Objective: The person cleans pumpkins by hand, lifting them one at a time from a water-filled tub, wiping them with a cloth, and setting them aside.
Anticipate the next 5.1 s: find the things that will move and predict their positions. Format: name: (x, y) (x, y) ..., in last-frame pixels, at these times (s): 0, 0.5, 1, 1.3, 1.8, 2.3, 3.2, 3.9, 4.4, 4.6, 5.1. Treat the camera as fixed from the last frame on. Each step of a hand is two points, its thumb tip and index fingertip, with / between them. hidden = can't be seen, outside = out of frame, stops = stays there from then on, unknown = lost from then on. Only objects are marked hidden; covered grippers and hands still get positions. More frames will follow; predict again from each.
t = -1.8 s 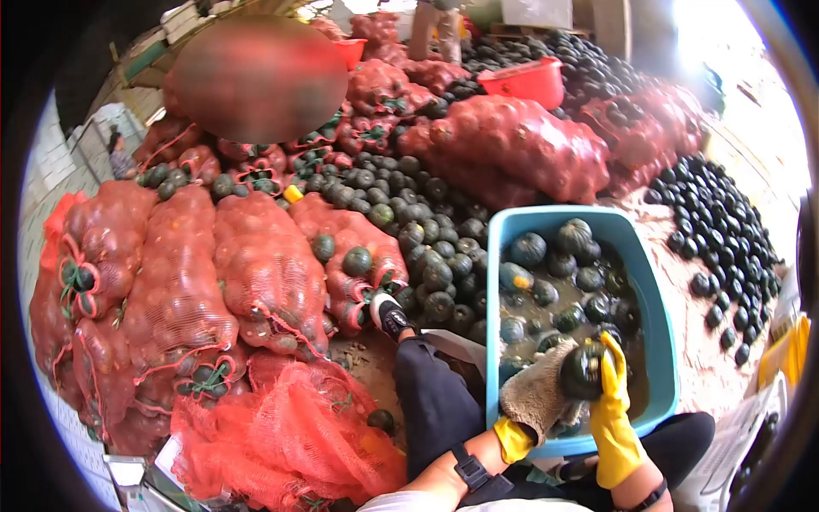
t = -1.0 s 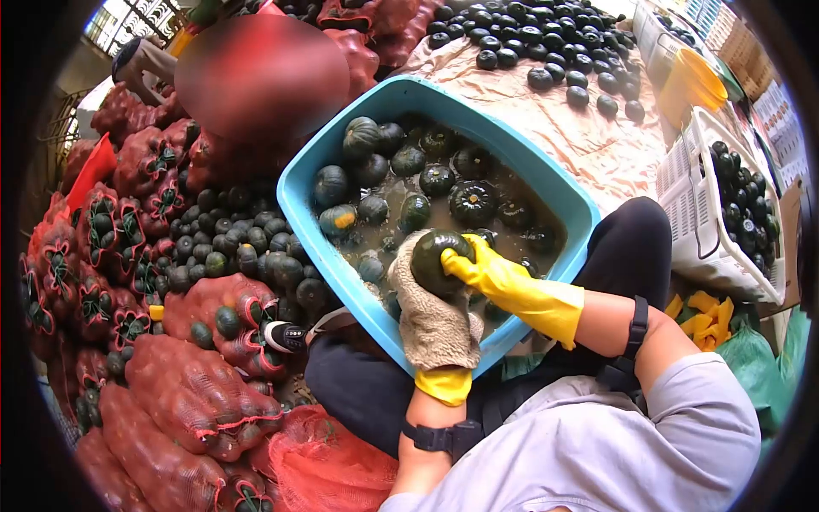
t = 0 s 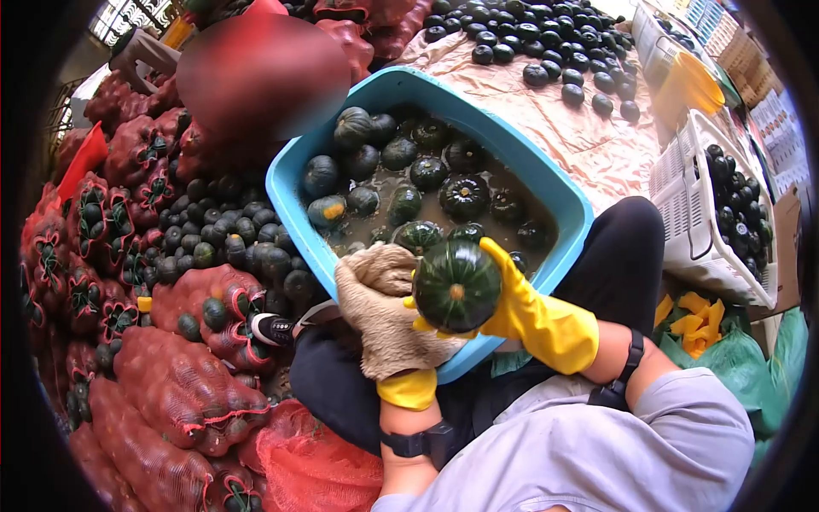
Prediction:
beige wiping cloth: (386, 314) (399, 308) (407, 298) (440, 310) (430, 317) (413, 315) (403, 312) (418, 321) (412, 306) (414, 309) (441, 305)
dark green pumpkin: (465, 196) (462, 194) (427, 270) (445, 266) (433, 271) (439, 275) (434, 276) (430, 268) hidden hidden hidden
dark green pumpkin: hidden hidden hidden hidden hidden hidden (475, 233) (475, 233) (475, 233) (472, 241) (450, 236)
left hand: (355, 261)/(378, 250) (369, 260)/(378, 244) (404, 237)/(413, 216) (495, 244)/(479, 215) (496, 275)/(469, 239) (478, 277)/(445, 234) (457, 273)/(423, 238) (420, 259)/(425, 244) (370, 262)/(389, 245) (364, 257)/(387, 243) (463, 245)/(449, 217)
right hand: (494, 241)/(438, 255) (453, 178)/(452, 152) (425, 279)/(412, 228) (430, 270)/(434, 226) (421, 271)/(413, 243) (439, 284)/(423, 241) (438, 291)/(425, 238) (426, 283)/(433, 238) (471, 217)/(456, 189) (476, 257)/(452, 236) (427, 247)/(431, 221)

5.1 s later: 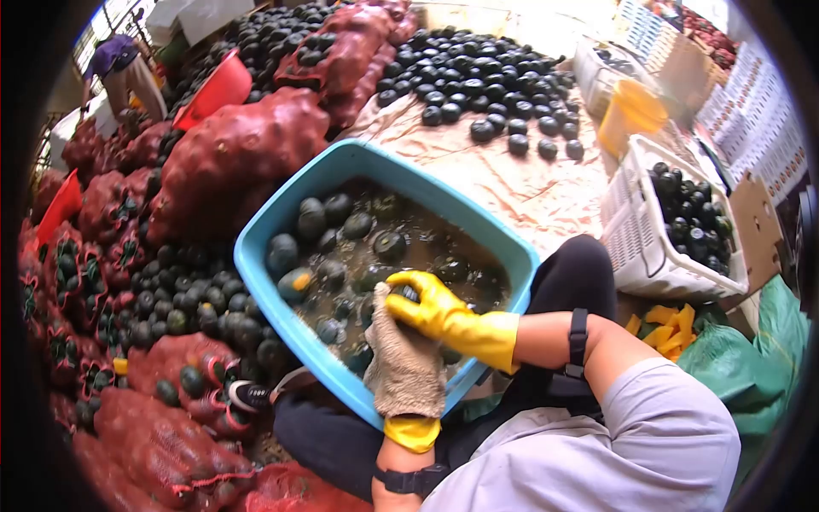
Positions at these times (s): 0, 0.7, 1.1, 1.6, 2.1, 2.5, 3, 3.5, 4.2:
beige wiping cloth: (404, 362) (414, 372) (405, 385) (393, 374) (379, 373) (377, 376) (384, 366) (380, 369) (363, 378)
dark green pumpkin: (406, 301) (410, 334) (406, 344) (390, 328) (387, 331) (382, 335) (389, 320) (401, 341) hidden
left hand: (418, 308)/(404, 283) (420, 303)/(407, 285) (412, 307)/(401, 289) (433, 334)/(389, 306) (405, 330)/(380, 314) (363, 320)/(367, 308) (404, 329)/(392, 319) (393, 319)/(390, 315) (336, 327)/(352, 317)
right hand: (388, 311)/(389, 287) (391, 340)/(382, 305) (386, 358)/(372, 328) (393, 336)/(382, 295) (393, 348)/(380, 300) (388, 353)/(378, 302) (390, 328)/(388, 292) (402, 321)/(392, 316) (432, 220)/(426, 196)

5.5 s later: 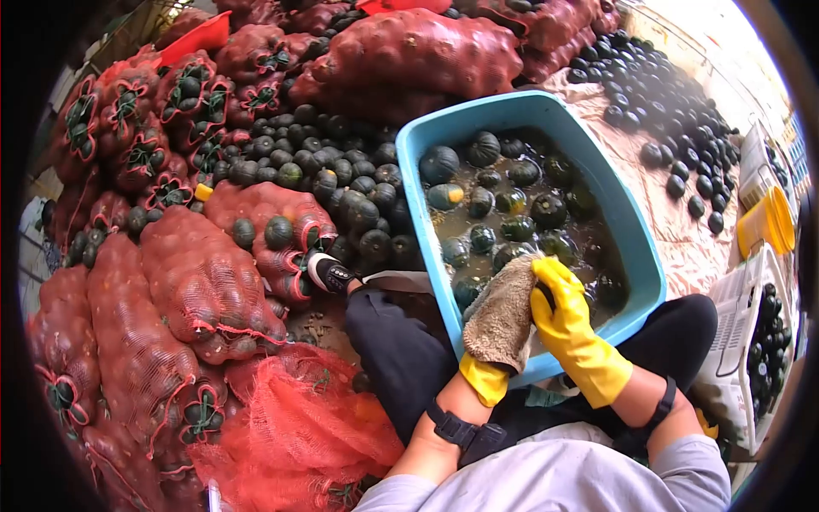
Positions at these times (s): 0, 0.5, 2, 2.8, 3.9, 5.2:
beige wiping cloth: (500, 316) (491, 313) (500, 311) (507, 300) (501, 314) (493, 316)
dark green pumpkin: (590, 305) (590, 305) (590, 305) (551, 294) (547, 277) (529, 299)
left hand: (536, 293)/(536, 259) (537, 299)/(527, 262) (503, 248)/(511, 249) (538, 257)/(545, 252) (540, 297)/(534, 250) (544, 299)/(530, 261)
right hand: (539, 286)/(535, 264) (532, 295)/(537, 270) (716, 254)/(709, 233) (538, 297)/(546, 260) (551, 278)/(550, 246) (528, 309)/(533, 260)

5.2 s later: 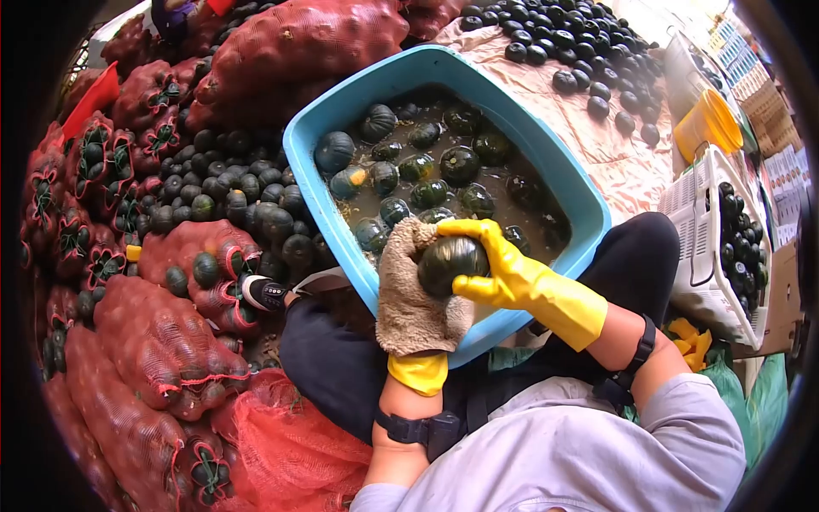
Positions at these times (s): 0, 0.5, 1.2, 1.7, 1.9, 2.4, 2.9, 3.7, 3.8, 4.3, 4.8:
beige wiping cloth: (415, 297) (438, 285) (436, 280) (443, 273) (453, 288) (457, 290) (446, 285) (435, 291) (433, 283) (441, 283) (420, 286)
dark green pumpkin: (452, 266) (469, 260) hidden hidden hidden hidden hidden hidden hidden hidden hidden
dark green pumpkin: (514, 241) (514, 241) (516, 231) (471, 275) (467, 220) (486, 210) (476, 236) (450, 236) (457, 233) (463, 238) (657, 187)
left hand: (466, 263)/(438, 227) (468, 236)/(455, 229) (439, 236)/(430, 211) (449, 223)/(460, 208) (491, 243)/(473, 218) (493, 238)/(467, 205) (498, 263)/(466, 207) (442, 223)/(448, 213) (422, 213)/(437, 205) (443, 221)/(463, 218) (399, 224)/(409, 228)
right hand: (453, 278)/(442, 225) (473, 247)/(468, 230) (505, 259)/(495, 232) (460, 283)/(447, 236) (448, 231)/(452, 196) (462, 231)/(477, 191) (458, 243)/(448, 212) (450, 237)/(461, 213) (453, 253)/(458, 204) (452, 251)/(463, 210) (699, 191)/(668, 170)

